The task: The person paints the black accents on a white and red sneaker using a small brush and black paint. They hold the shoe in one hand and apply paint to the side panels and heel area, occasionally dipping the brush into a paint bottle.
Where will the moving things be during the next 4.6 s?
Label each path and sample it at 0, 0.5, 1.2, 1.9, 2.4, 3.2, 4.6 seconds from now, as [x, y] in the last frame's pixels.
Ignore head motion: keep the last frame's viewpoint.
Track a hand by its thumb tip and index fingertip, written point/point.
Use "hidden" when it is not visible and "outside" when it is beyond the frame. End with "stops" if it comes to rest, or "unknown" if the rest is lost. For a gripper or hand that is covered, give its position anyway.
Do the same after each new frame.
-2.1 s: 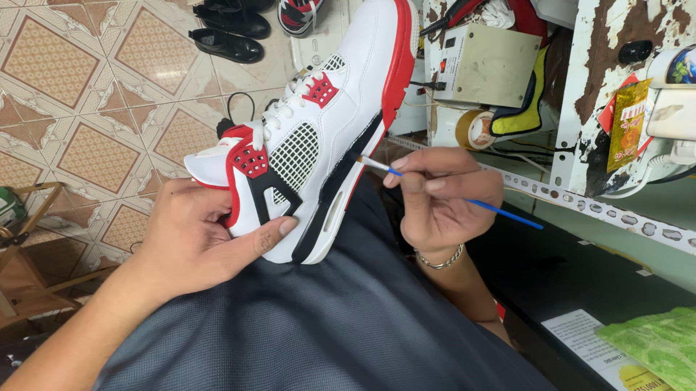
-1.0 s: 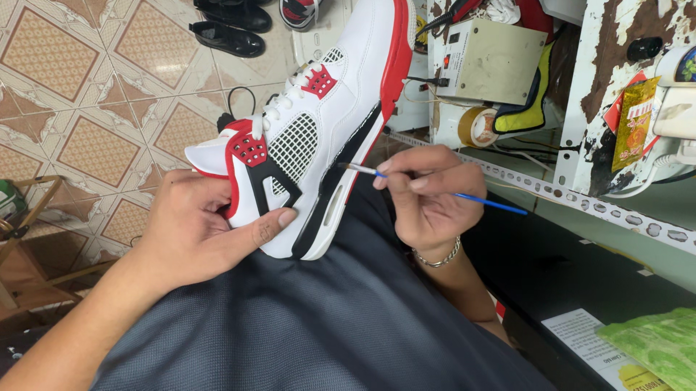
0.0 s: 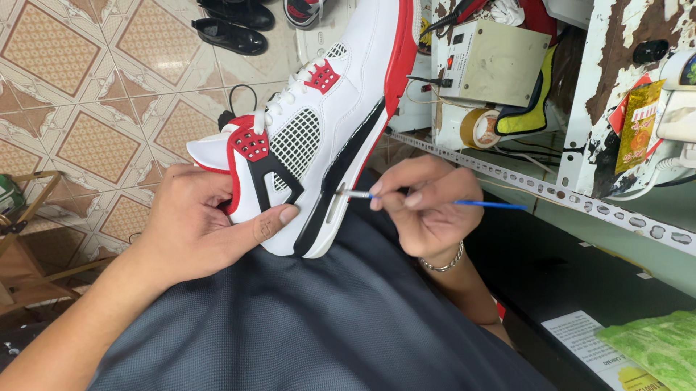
white, red and black sneaker: [318, 130] [317, 131] [315, 132] [316, 138] [318, 138] [273, 66] [160, 21]
small blue paintbrush: [428, 200] [431, 197] [435, 192] [473, 169] [471, 172] [484, 109] [593, 84]
left hand: [284, 213]/[269, 203] [283, 214]/[272, 202] [283, 215]/[273, 199] [283, 220]/[274, 207] [284, 224]/[275, 207] [253, 171]/[246, 151] [130, 68]/[116, 57]
right hand: [385, 191]/[415, 187] [391, 181]/[424, 182] [396, 175]/[427, 179] [441, 139]/[475, 154] [437, 141]/[469, 154] [474, 70]/[449, 34] [691, 134]/[640, 59]

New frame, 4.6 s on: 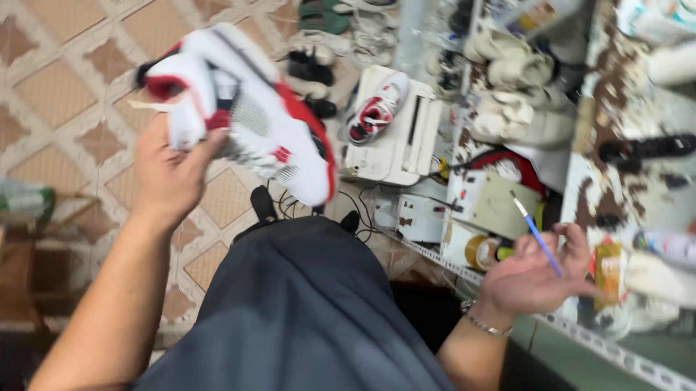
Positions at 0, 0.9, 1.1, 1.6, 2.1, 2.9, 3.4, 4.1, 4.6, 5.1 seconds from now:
white, red and black sneaker: [250, 114] [260, 179] [255, 163] [252, 161] [245, 137] [259, 175] hidden hidden hidden hidden
small blue paintbrush: [539, 239] [653, 289] [662, 293] [660, 292] [660, 298] [370, 272] [369, 261] [354, 267] [347, 280] [345, 271]
left hand: [217, 136]/[210, 127] [233, 153]/[246, 135] [226, 142]/[233, 125] [235, 133]/[231, 116] [231, 113]/[219, 92] [302, 111]/[305, 120] unknown
right hand: [605, 297]/[572, 232] [660, 278]/[689, 274] [671, 285]/outside [668, 282]/[693, 278] [674, 298]/[682, 291] [355, 264]/[386, 267] [351, 247]/[380, 255] [326, 262]/[365, 264] [326, 259]/[362, 268] [315, 265]/[353, 270]

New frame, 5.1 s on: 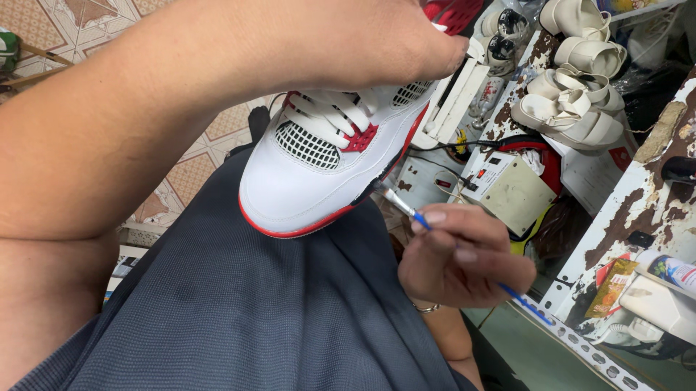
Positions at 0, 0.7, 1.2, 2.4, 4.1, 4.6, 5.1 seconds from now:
small blue paintbrush: [465, 253] [442, 276] [459, 254] [466, 246] [438, 233] [438, 229] [433, 234]
right hand: [430, 239]/[470, 253] [403, 246]/[449, 262] [424, 233]/[467, 249] [441, 221]/[477, 241] [408, 208]/[445, 224] [408, 204]/[445, 219] [400, 210]/[440, 223]

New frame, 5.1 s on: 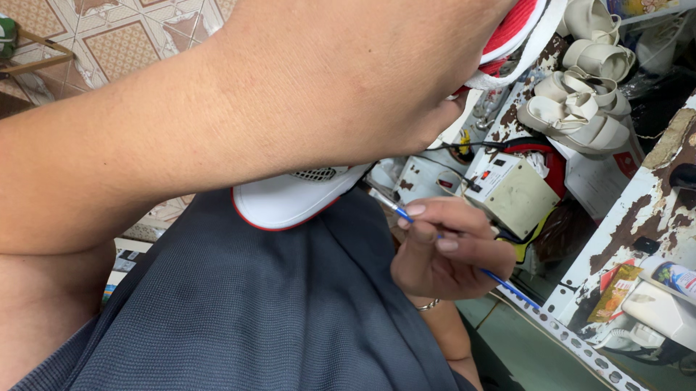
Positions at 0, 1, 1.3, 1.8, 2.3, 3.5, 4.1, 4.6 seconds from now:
small blue paintbrush: [452, 247] [439, 257] [435, 258] [437, 253] [430, 259] [439, 253] [441, 250] [453, 243]
left hand: [427, 51]/[453, 23] [424, 57]/[434, 36] [428, 57]/[435, 36] [426, 55]/[439, 34] [417, 56]/[434, 34] [427, 60]/[436, 37] [423, 53]/[440, 35] [424, 50]/[447, 27]
right hand: [419, 220]/[460, 236] [403, 231]/[448, 246] [398, 230]/[441, 246] [398, 227]/[442, 244] [393, 232]/[435, 246] [400, 227]/[442, 242] [406, 221]/[449, 240] [424, 216]/[461, 234]

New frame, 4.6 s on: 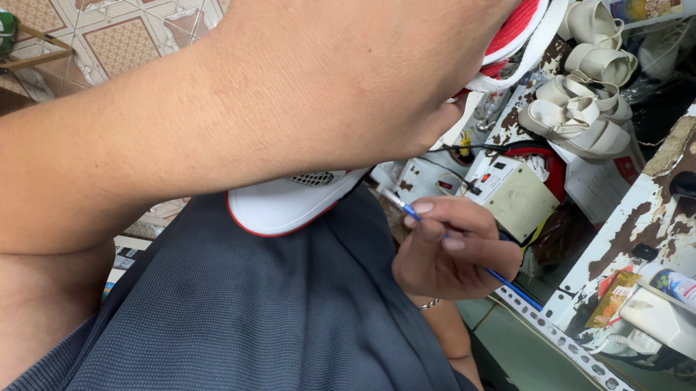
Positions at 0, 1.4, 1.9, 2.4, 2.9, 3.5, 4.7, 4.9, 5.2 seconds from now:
white, red and black sneaker: [297, 193] [297, 196] [301, 193] [354, 121] [360, 117] [360, 114] [288, 37] [320, 90] [319, 121]
small blue paintbrush: [457, 247] [462, 245] [465, 240] [472, 259] [471, 258] [471, 268] [615, 318] [638, 326] [643, 321]
left hand: [425, 48]/[449, 24] [427, 54]/[458, 25] [438, 68]/[450, 33] [463, 51]/[437, 53] [470, 46]/[446, 38] [468, 45]/[443, 44] [236, 44]/[247, 13] [253, 49]/[277, 52] [264, 92]/[274, 85]
right hand: [426, 219]/[465, 237] [438, 212]/[470, 236] [442, 212]/[475, 235] [449, 246]/[486, 256] [447, 233]/[486, 249] [444, 238]/[485, 254] [620, 295]/[629, 313] [644, 301]/[651, 314] [651, 301]/[650, 310]

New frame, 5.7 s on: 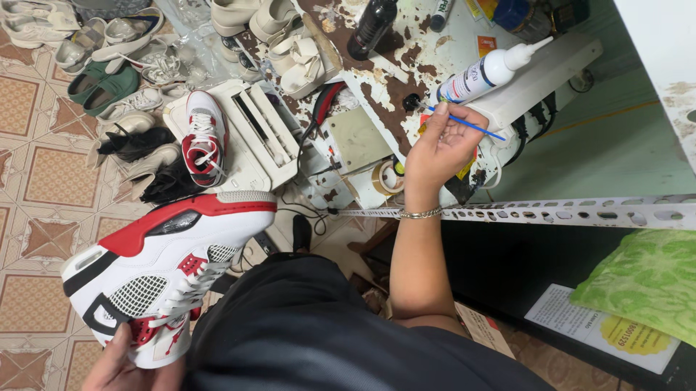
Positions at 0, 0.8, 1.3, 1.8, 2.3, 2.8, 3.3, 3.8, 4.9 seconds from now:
white, red and black sneaker: [163, 266] [114, 264] [90, 278] [88, 278] [81, 281] [73, 286] [66, 289] [63, 290] [66, 297]
small blue paintbrush: [459, 119] [281, 247] [269, 238] [268, 231] [255, 249] [259, 236] [268, 223] [260, 226] [260, 230]
left hand: [118, 322]/[136, 289] [161, 320]/[145, 286] [154, 342]/[117, 298] [151, 339]/[122, 297] [149, 340]/[108, 296] [144, 344]/[93, 303] [141, 345]/[99, 311] [134, 347]/[92, 311] [131, 350]/[93, 313]
right hand: [444, 106]/[453, 109] [250, 239]/[286, 235] [239, 222]/[276, 227] [232, 217]/[269, 225] [220, 238]/[262, 240] [224, 224]/[260, 228] [235, 208]/[270, 216] [226, 210]/[263, 215] [225, 215]/[258, 223]

